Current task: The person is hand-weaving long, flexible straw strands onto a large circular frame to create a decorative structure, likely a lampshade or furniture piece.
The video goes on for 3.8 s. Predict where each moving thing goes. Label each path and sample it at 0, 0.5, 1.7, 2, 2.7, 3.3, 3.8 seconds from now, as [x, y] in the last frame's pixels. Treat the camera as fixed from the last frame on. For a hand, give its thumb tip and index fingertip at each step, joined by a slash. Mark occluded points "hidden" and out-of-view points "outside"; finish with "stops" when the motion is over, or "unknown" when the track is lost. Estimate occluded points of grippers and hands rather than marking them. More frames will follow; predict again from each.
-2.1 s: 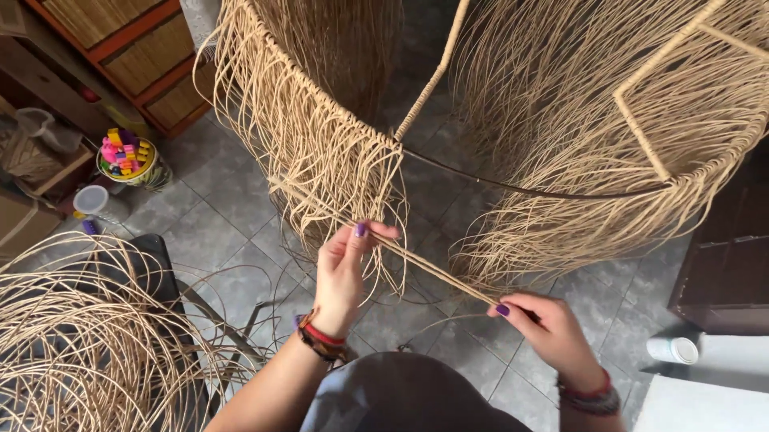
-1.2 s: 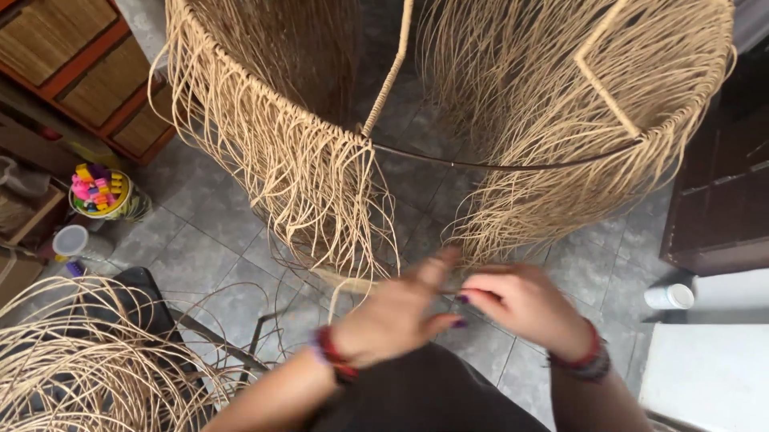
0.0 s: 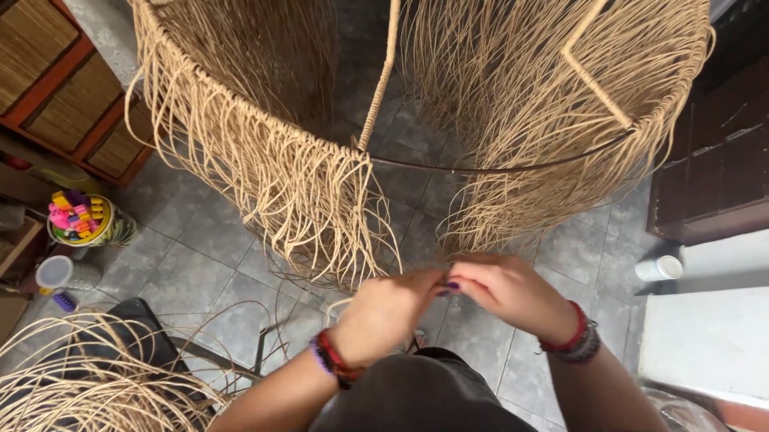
long tan straw strand: [440, 286] [442, 232] [478, 181] [479, 196] [478, 205] [475, 192] [483, 194]
left hand: [432, 292]/[438, 273] [388, 234]/[396, 228] [449, 214]/[452, 217] [491, 246]/[489, 248] [461, 225]/[476, 212] [354, 224]/[348, 247] [477, 206]/[462, 194]
right hand: [455, 279]/[453, 284] [499, 238]/[494, 243] [496, 207]/[500, 177] [496, 244]/[478, 226] [483, 221]/[476, 228] [484, 212]/[474, 223] [477, 217]/[472, 224]

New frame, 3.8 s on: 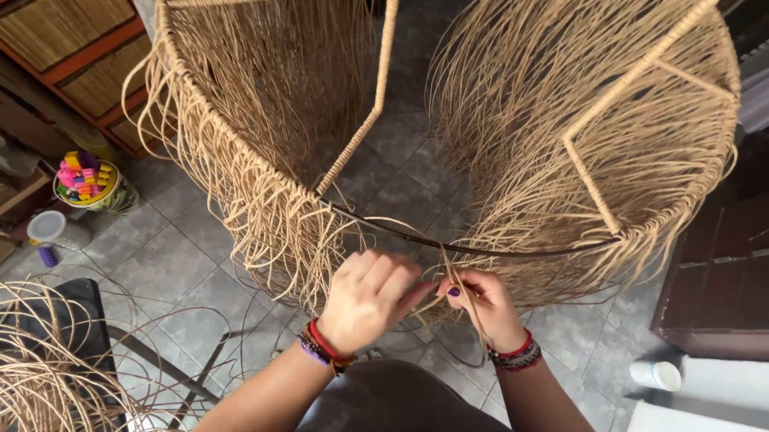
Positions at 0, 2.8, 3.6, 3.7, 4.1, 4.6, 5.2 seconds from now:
long tan straw strand: [449, 266] [389, 259] [405, 235] [405, 234] [383, 235] [384, 248] [375, 254]
left hand: [431, 283]/[420, 266] [224, 216]/[221, 217] [397, 202]/[409, 210] [390, 195]/[401, 204] [381, 182]/[384, 212] [367, 141]/[353, 180] [332, 285]/[343, 315]
right hand: [445, 286]/[438, 292] [393, 286]/[370, 281] [414, 265]/[416, 265] [412, 264]/[412, 265] [392, 267]/[384, 272] [390, 281]/[384, 315] [371, 305]/[358, 296]

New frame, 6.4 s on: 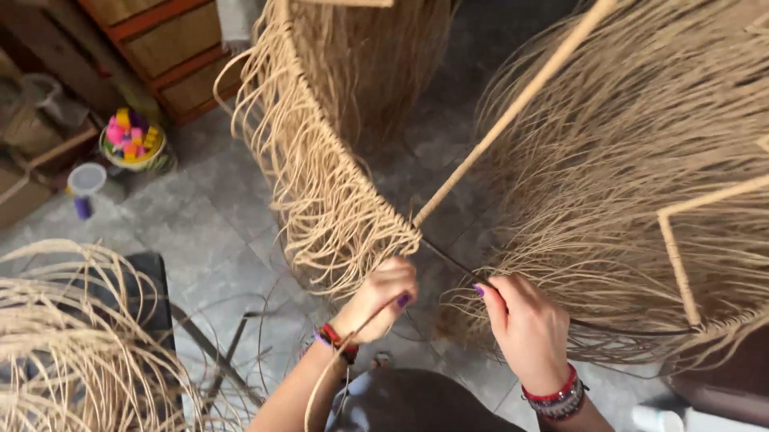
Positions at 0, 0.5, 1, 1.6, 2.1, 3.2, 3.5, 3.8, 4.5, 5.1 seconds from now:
long tan straw strand: hidden hidden hidden hidden hidden outside outside outside outside [109, 417]
left hand: [398, 298]/[406, 305] [386, 301]/[383, 249] [279, 379]/[289, 339] outside outside outside outside outside outside outside/[202, 394]
right hand: [483, 288]/[492, 290] [492, 294]/[502, 255] [396, 354]/[384, 319] outside outside outside [131, 426]/outside outside [195, 407]/[206, 409] [168, 404]/[160, 407]

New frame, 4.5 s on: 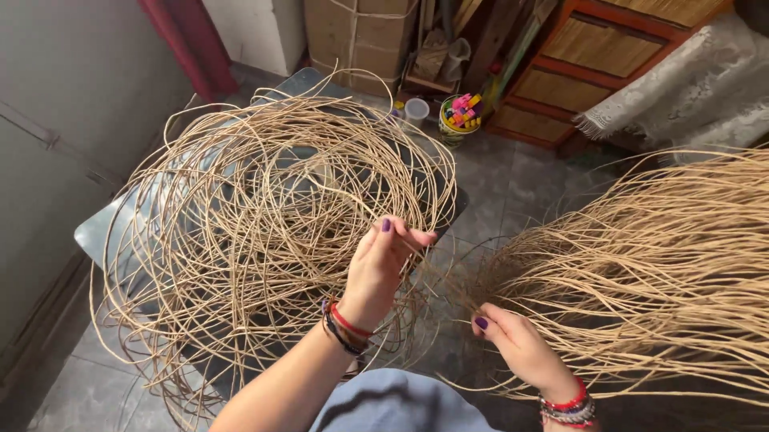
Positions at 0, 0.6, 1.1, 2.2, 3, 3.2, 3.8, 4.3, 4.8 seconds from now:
long tan straw strand: [421, 254] [447, 268] [482, 270] [469, 274] [501, 337] [517, 341] [596, 416] outside [637, 430]
left hand: [393, 227]/[409, 237] [467, 332]/[488, 315] [484, 333]/[477, 342] [394, 235]/[405, 245] [473, 296]/[478, 317] [503, 324]/[505, 345] [629, 373]/[644, 383] outside [623, 306]/[622, 332]
right hand: [477, 317]/[473, 323] [492, 303]/[474, 296] [511, 299]/[482, 288] [528, 330]/[513, 303] [549, 333]/[520, 314] [577, 346]/[547, 326] [633, 412]/[602, 420] outside outside

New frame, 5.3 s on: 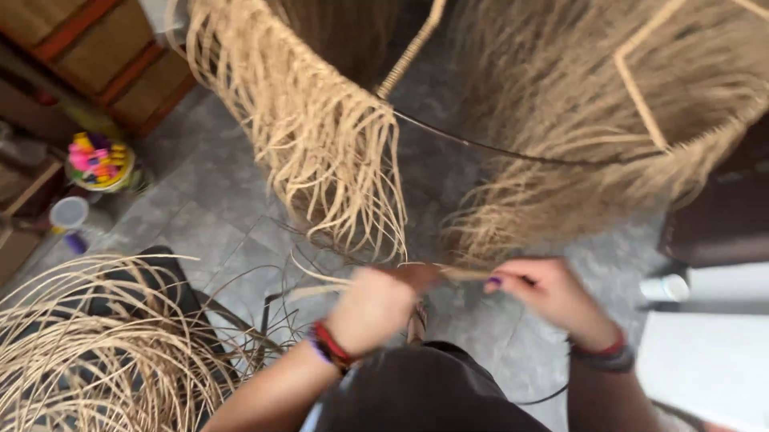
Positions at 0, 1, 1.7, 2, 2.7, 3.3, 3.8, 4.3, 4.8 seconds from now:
long tan straw strand: [457, 274] [491, 246] [454, 236] [467, 215] [493, 222] [470, 149] [467, 155] [516, 191] [533, 175]
left hand: [418, 289]/[433, 277] [426, 263]/[420, 242] [449, 252]/[438, 205] [403, 222]/[413, 210] [421, 240]/[420, 204] [464, 204]/[481, 171] [483, 199]/[491, 152] [507, 247]/[497, 255] [526, 155]/[519, 136]
right hand: [500, 281]/[489, 288] [571, 260]/[562, 264] [478, 238]/[469, 242] [522, 226]/[510, 233] [558, 217]/[539, 212] [517, 143]/[504, 142] [521, 151]/[515, 164] [525, 212]/[501, 206] [538, 193]/[534, 181]

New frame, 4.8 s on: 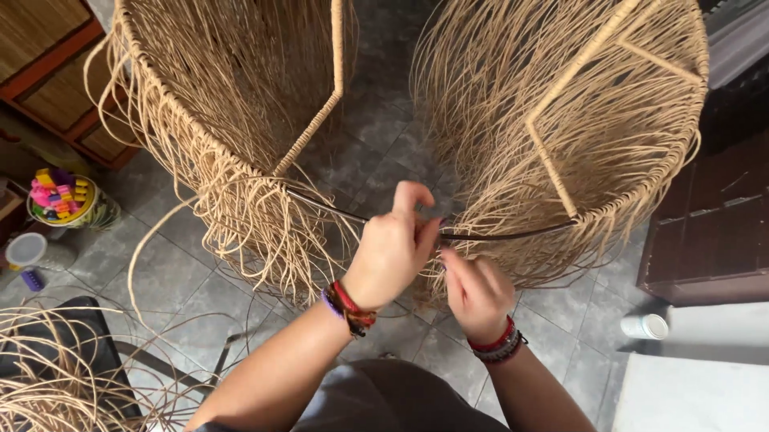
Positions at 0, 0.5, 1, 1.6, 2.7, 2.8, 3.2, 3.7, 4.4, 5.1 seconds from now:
long tan straw strand: [442, 242] [423, 253] [420, 256] [411, 253] [407, 257] [410, 256] [406, 254] [400, 253] [400, 249] [391, 244]
left hand: [433, 222]/[425, 203] [415, 301]/[407, 279] [376, 282]/[397, 271] [404, 313]/[410, 318] [410, 315]/[405, 332] [414, 300]/[415, 317] [407, 314]/[407, 326] [413, 290]/[406, 312] [366, 271]/[383, 257] [354, 130]/[344, 171]
right hand: [450, 260]/[446, 248] [426, 278]/[419, 288] [422, 272]/[423, 264] [424, 268]/[415, 259] [422, 268]/[412, 260] [421, 266]/[410, 260] [420, 266]/[409, 258] [421, 263]/[409, 258] [401, 272]/[390, 274] [397, 269]/[379, 275]

